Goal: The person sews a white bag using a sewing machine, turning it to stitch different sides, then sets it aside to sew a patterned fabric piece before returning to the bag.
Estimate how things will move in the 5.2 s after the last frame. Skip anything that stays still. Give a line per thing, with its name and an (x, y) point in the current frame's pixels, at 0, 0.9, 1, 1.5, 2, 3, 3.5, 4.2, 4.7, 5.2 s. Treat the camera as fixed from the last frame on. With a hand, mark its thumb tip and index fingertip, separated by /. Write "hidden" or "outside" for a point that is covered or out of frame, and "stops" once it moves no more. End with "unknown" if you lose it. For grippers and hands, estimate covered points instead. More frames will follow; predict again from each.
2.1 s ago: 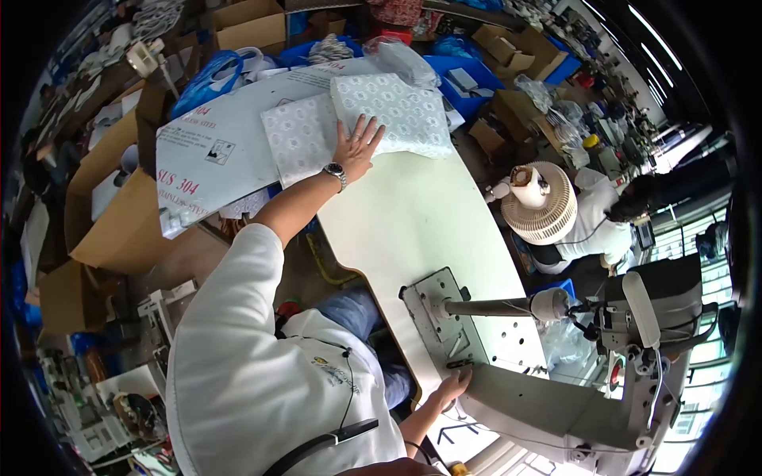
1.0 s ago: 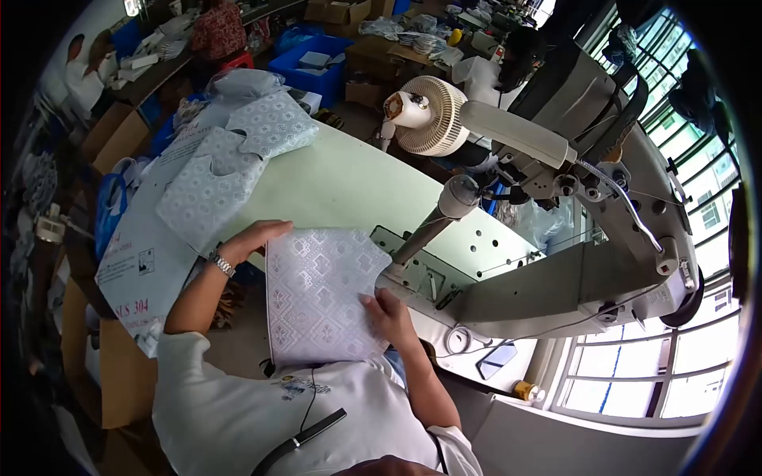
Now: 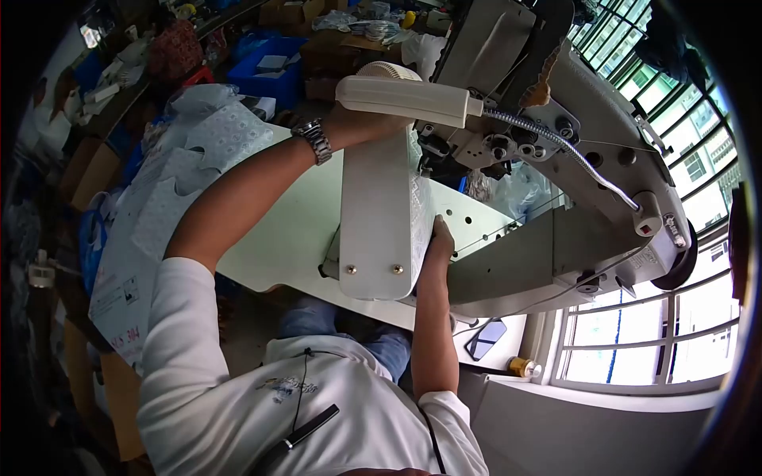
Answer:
white patterned bag with studded base: (381, 208) (385, 184) (387, 181) (386, 172) (385, 179) (390, 174) (388, 173) (326, 168) (328, 166) (342, 193)
left hand: (408, 118)/(407, 94) (392, 286)/(410, 233) (393, 281)/(409, 232) (396, 273)/(413, 223) (369, 269)/(392, 256) (386, 199)/(410, 190) (399, 193)/(409, 176) (388, 224)/(405, 206) (380, 196)/(401, 196) (411, 178)/(414, 149)
right hand: (437, 215)/(422, 209) (443, 200)/(432, 176) (436, 196)/(423, 169) (434, 197)/(422, 173) (396, 258)/(381, 248) (403, 230)/(392, 223) (408, 234)/(396, 227) (414, 218)/(405, 212) (415, 225)/(404, 218) (415, 228)/(404, 221)

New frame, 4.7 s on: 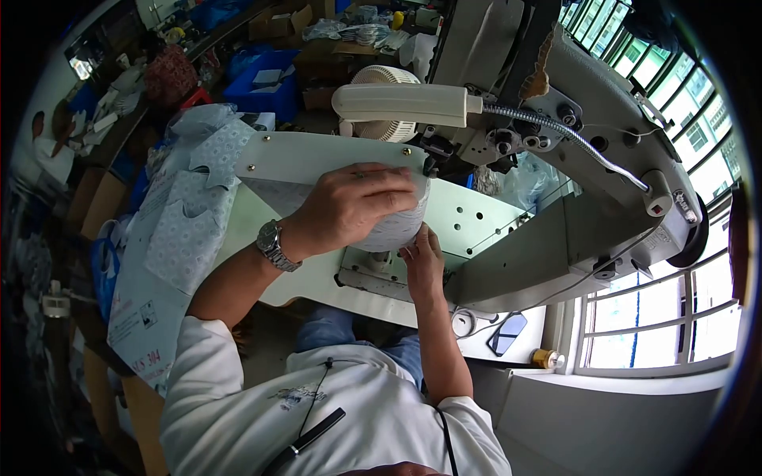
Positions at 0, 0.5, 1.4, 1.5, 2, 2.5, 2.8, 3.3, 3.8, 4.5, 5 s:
white patterned bag with studded base: (333, 176) (350, 202) (372, 270) (378, 260) (376, 247) (388, 209) (391, 196) (391, 183) (392, 173) (387, 177) (341, 162)
left hand: (389, 202)/(409, 200) (418, 181)/(418, 151) (421, 236)/(400, 166) (402, 305)/(415, 225) (414, 279)/(418, 205) (386, 324)/(415, 284) (388, 302)/(410, 276) (390, 254)/(405, 241) (398, 215)/(412, 203) (410, 200)/(417, 182) (419, 218)/(423, 182)
right hand: (427, 226)/(415, 221) (427, 230)/(416, 224) (402, 280)/(387, 276) (406, 287)/(392, 280) (410, 289)/(399, 282) (416, 270)/(404, 262) (419, 256)/(404, 249) (423, 233)/(410, 226) (417, 229)/(408, 219) (417, 228)/(407, 217) (425, 231)/(414, 216)

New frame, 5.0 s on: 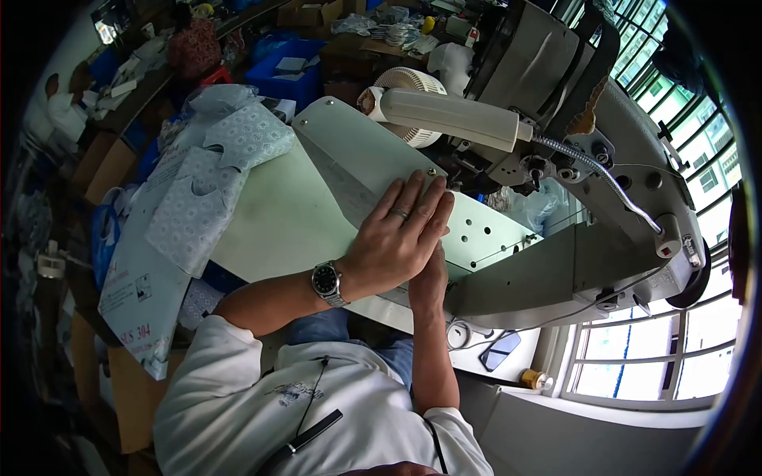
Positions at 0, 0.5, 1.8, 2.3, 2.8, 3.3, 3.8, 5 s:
white patterned bag with studded base: (363, 161) (356, 175) (356, 224) (386, 264) (388, 265) (382, 255) (391, 260) (407, 213)
left hand: (437, 229)/(447, 194) (419, 238)/(434, 222) (432, 205)/(429, 170) (449, 211)/(429, 163) (436, 277)/(440, 263) (337, 187)/(344, 168) (400, 326)/(420, 261) (430, 230)/(439, 183)
right hand: (437, 241)/(427, 224) (441, 231)/(429, 222) (431, 257)/(418, 251) (419, 276)/(399, 270) (431, 284)/(409, 275) (429, 286)/(409, 277) (431, 291)/(413, 282) (452, 263)/(449, 253)

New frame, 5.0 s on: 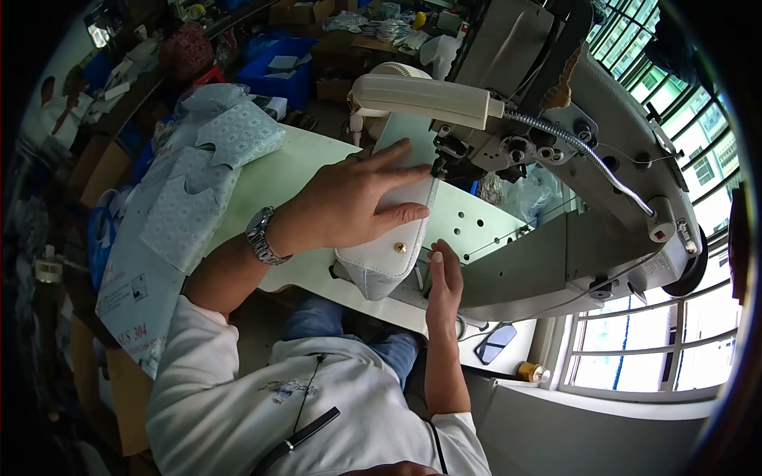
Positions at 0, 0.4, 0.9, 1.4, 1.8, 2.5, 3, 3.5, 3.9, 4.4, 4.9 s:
white patterned bag with studded base: (391, 202) (393, 211) (396, 202) (396, 201) (396, 200) (390, 196) (393, 197) (394, 227) (286, 258) (287, 302) (299, 296)
black thread snips: hidden (438, 286) (438, 286) (438, 286) (438, 286) (438, 286) (438, 286) (438, 286) (438, 286) (440, 280) (403, 264)
left hand: (415, 218)/(423, 171) (416, 217)/(423, 170) (422, 214)/(422, 165) (422, 215)/(419, 166) (422, 215)/(419, 166) (420, 150)/(419, 112) (418, 120)/(424, 105) (413, 141)/(396, 102) (207, 295)/(209, 233) (220, 258)/(234, 236) (234, 251)/(242, 236)
right hand: (442, 254)/(438, 244) (721, 247)/(723, 234) (708, 249)/(707, 242) (709, 249)/(709, 240) (705, 267)/(705, 253) (709, 250)/(710, 237) (679, 316)/(669, 293) (700, 273)/(691, 267) (658, 332)/(663, 333) (427, 281)/(444, 276) (401, 265)/(404, 243)

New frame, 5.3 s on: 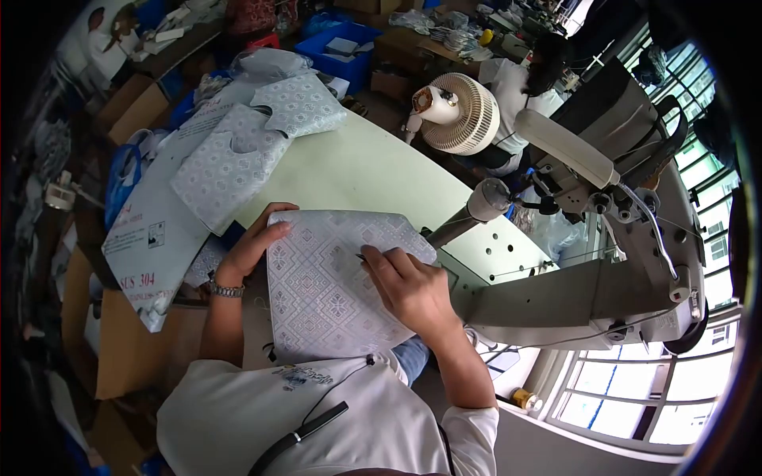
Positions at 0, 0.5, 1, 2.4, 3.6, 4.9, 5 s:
white patterned bag with studded base: (339, 283) (317, 263) (176, 216) hidden hidden hidden hidden
white patterned bag with studded base: (226, 173) (226, 173) (226, 173) (231, 198) (356, 220) (445, 211) (444, 208)
black thread snips: (367, 259) (411, 238) (401, 279) (463, 305) stops
left hand: (286, 226)/(296, 211) (245, 228)/(255, 214) (132, 279)/(145, 264) (191, 239)/(189, 216) (292, 203)/(281, 160) (503, 164)/(498, 147) (505, 164)/(500, 147)
right hand: (374, 270)/(370, 250) (420, 254)/(420, 242) (401, 283)/(402, 277) (401, 270)/(399, 260) (422, 229)/(419, 229) (470, 244)/(455, 238) (470, 244)/(455, 237)

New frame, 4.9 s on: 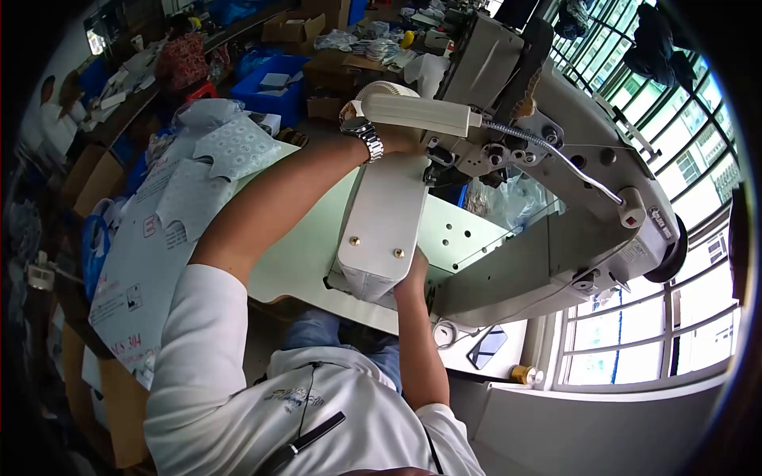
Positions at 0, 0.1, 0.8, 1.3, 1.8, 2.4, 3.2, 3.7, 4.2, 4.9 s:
white patterned bag with studded base: (383, 214) (382, 211) (388, 194) (389, 195) (389, 193) (392, 191) (391, 187) (383, 184) (336, 185) (334, 186)
left hand: (415, 153)/(409, 139) (417, 153)/(411, 139) (393, 287)/(411, 236) (394, 284)/(411, 235) (379, 273)/(402, 251) (386, 245)/(401, 238) (396, 199)/(415, 190) (399, 202)/(413, 187) (406, 232)/(423, 206) (387, 210)/(408, 209)
right hand: (412, 238)/(398, 237) (412, 238)/(397, 235) (442, 215)/(440, 196) (447, 217)/(429, 185) (421, 243)/(415, 235) (399, 259)/(399, 252) (405, 238)/(405, 235) (415, 243)/(405, 233) (413, 227)/(405, 219) (413, 238)/(400, 234)

